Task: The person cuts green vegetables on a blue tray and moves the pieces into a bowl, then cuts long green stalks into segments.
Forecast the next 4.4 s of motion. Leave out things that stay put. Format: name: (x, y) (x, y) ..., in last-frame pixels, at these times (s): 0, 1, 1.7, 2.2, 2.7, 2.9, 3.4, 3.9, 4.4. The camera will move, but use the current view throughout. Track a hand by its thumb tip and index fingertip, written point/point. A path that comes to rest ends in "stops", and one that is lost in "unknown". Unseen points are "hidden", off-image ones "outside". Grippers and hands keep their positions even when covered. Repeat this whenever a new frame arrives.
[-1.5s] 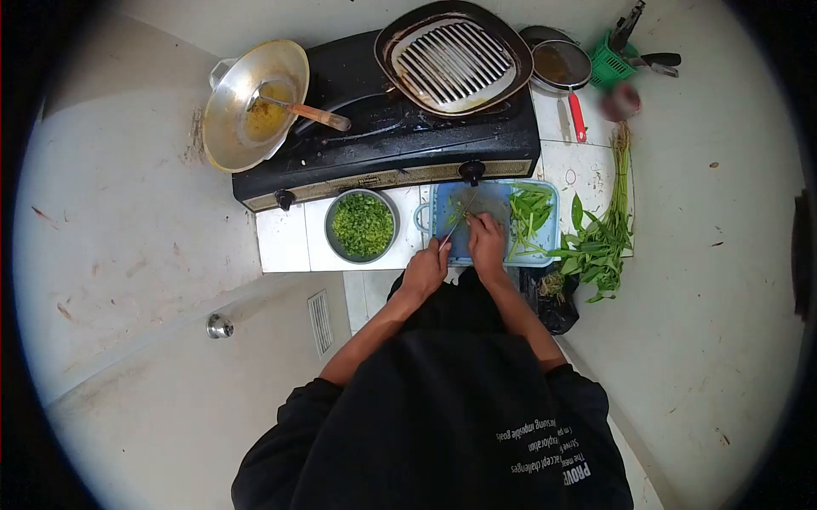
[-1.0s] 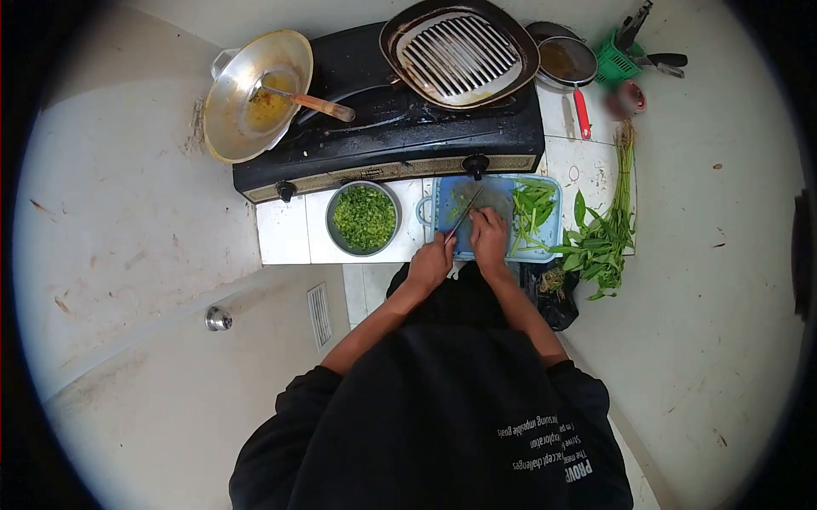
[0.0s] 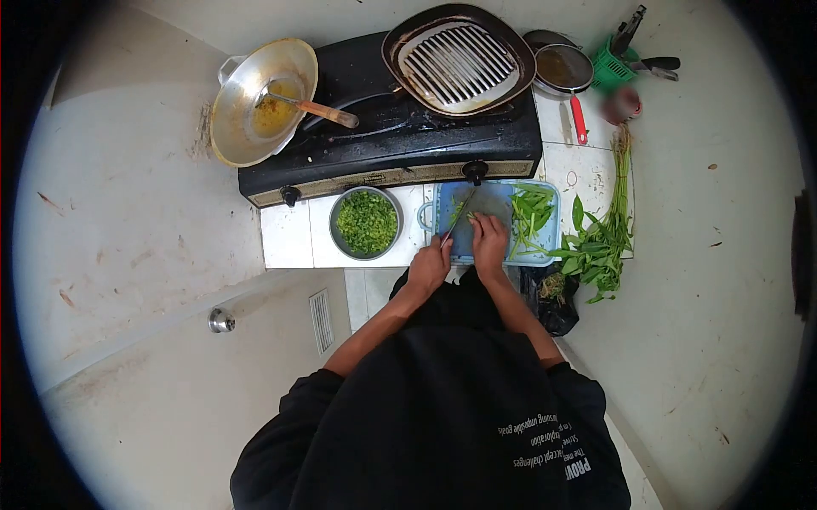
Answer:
small kitchen knife: (454, 223) (455, 228) (463, 227) (455, 244) (456, 227) (451, 234) (457, 243) (458, 230) (456, 244)
left hand: (448, 238)/(439, 243) (448, 241)/(439, 245) (457, 240)/(447, 243) (450, 254)/(439, 258) (452, 237)/(443, 241) (449, 242)/(439, 245) (451, 255)/(440, 259) (453, 245)/(443, 248) (449, 256)/(439, 259)

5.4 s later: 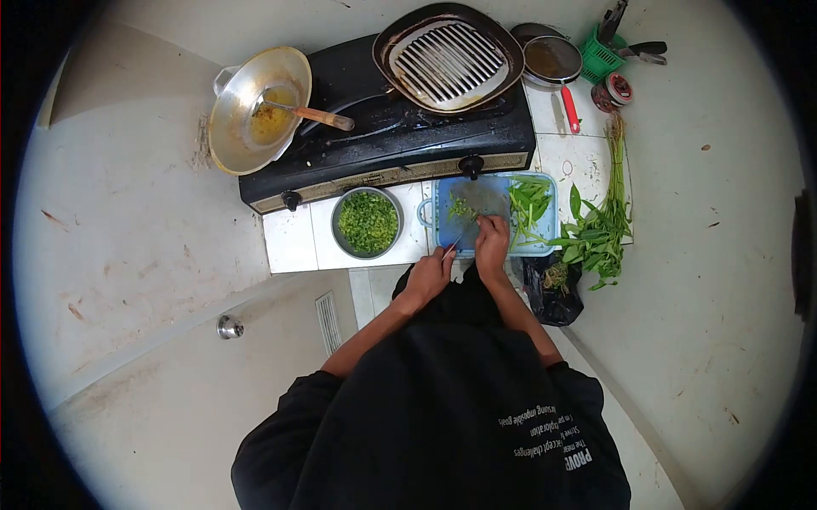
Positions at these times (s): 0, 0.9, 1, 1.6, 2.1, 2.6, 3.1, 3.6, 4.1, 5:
small kitchen knife: (458, 240) (462, 234) (462, 234) (459, 227) (459, 235) (466, 224) (464, 236) (465, 228) (466, 233) (461, 236)
left hand: (452, 251)/(443, 255) (456, 245)/(447, 248) (456, 244)/(447, 248) (456, 238)/(447, 243) (454, 246)/(444, 251) (462, 236)/(451, 240) (458, 246)/(447, 250) (460, 240)/(450, 243) (460, 244)/(451, 251) (456, 246)/(448, 253)
right hand: (484, 224)/(479, 213) (485, 219)/(481, 208) (485, 219)/(481, 208) (485, 220)/(482, 208) (486, 228)/(483, 210) (486, 220)/(487, 205) (488, 218)/(502, 199) (489, 216)/(496, 206) (489, 216)/(495, 212) (484, 222)/(485, 213)

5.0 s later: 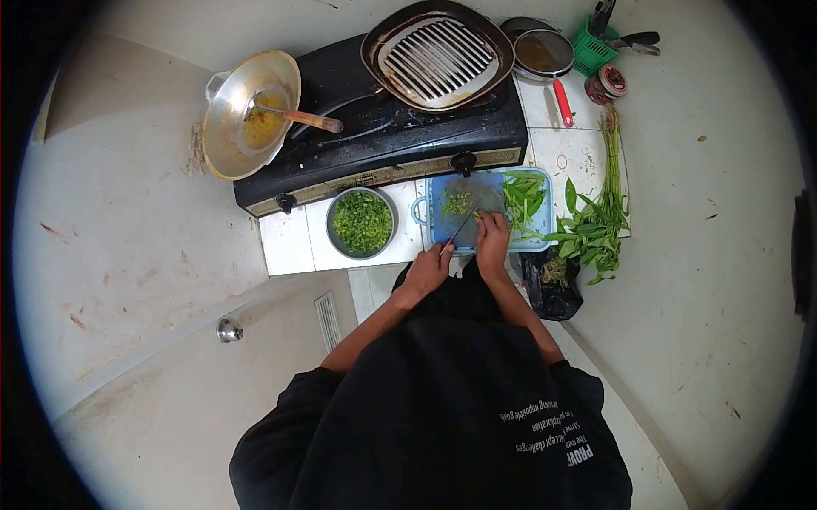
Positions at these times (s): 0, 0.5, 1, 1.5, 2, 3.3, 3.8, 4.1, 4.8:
right hand: (478, 219)/(480, 210) (485, 213)/(483, 208) (486, 213)/(484, 209) (486, 214)/(483, 209) (487, 215)/(484, 210) (491, 215)/(491, 203) (490, 214)/(496, 206) stops

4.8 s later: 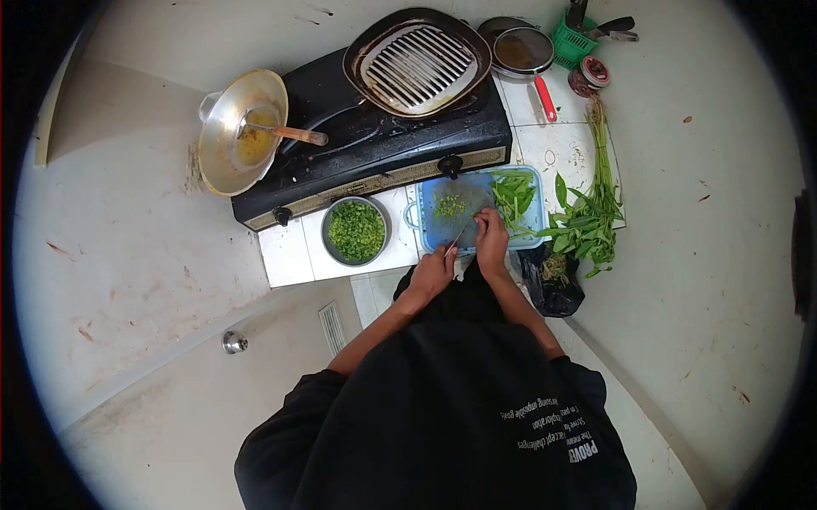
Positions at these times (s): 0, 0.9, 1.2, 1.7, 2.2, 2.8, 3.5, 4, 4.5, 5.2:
right hand: (481, 216)/(483, 209) (483, 217)/(485, 209) (485, 218)/(485, 211) (483, 222)/(480, 215) (479, 225)/(477, 211) (474, 231)/(479, 211) stops

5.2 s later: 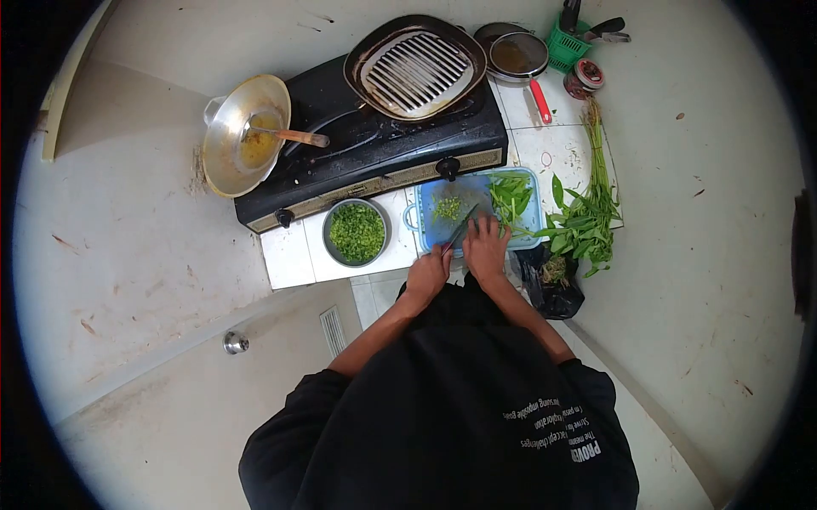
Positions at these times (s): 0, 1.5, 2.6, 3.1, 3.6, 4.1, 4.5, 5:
small kitchen knife: (456, 235) (458, 235) (432, 229) (451, 229) (443, 218) (440, 221) stops
left hand: (450, 249)/(437, 251) (453, 249)/(443, 253) (429, 233)/(424, 237) (446, 237)/(438, 240) (443, 226)/(435, 231) (438, 228)/(430, 231) (438, 232)/(428, 237) (437, 235)/(428, 241)
right hand: (468, 234)/(474, 216) (465, 237)/(473, 217) (463, 218)/(464, 215) (526, 235)/(525, 228) (520, 236)/(521, 230) (514, 216)/(518, 210) stops

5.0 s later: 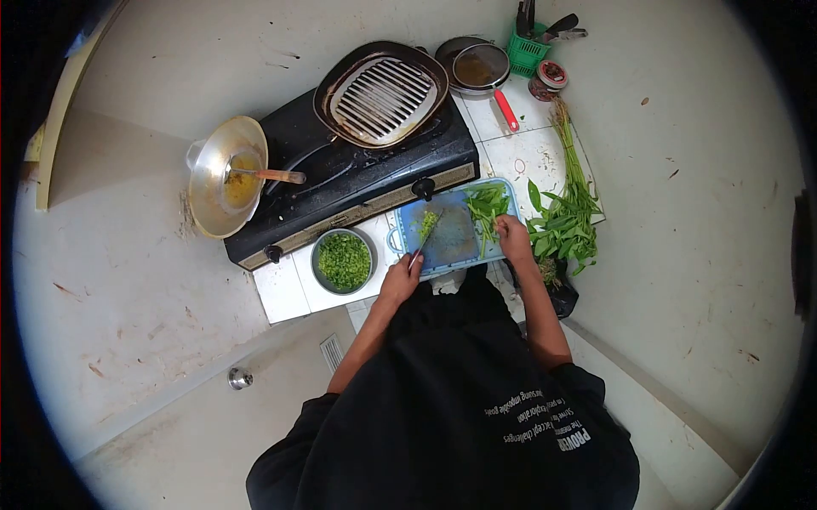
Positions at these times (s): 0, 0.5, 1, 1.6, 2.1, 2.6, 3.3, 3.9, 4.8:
handful of long green stalks: (493, 227) (487, 230) (495, 233) (492, 231) (449, 229) (452, 228) (445, 229) stops
right hand: (495, 224)/(499, 217) (484, 232)/(489, 223) (497, 229)/(500, 225) (494, 227)/(498, 221) (448, 229)/(447, 219) (458, 225)/(459, 217) (451, 233)/(449, 222) (452, 236)/(444, 225) (456, 239)/(444, 226)

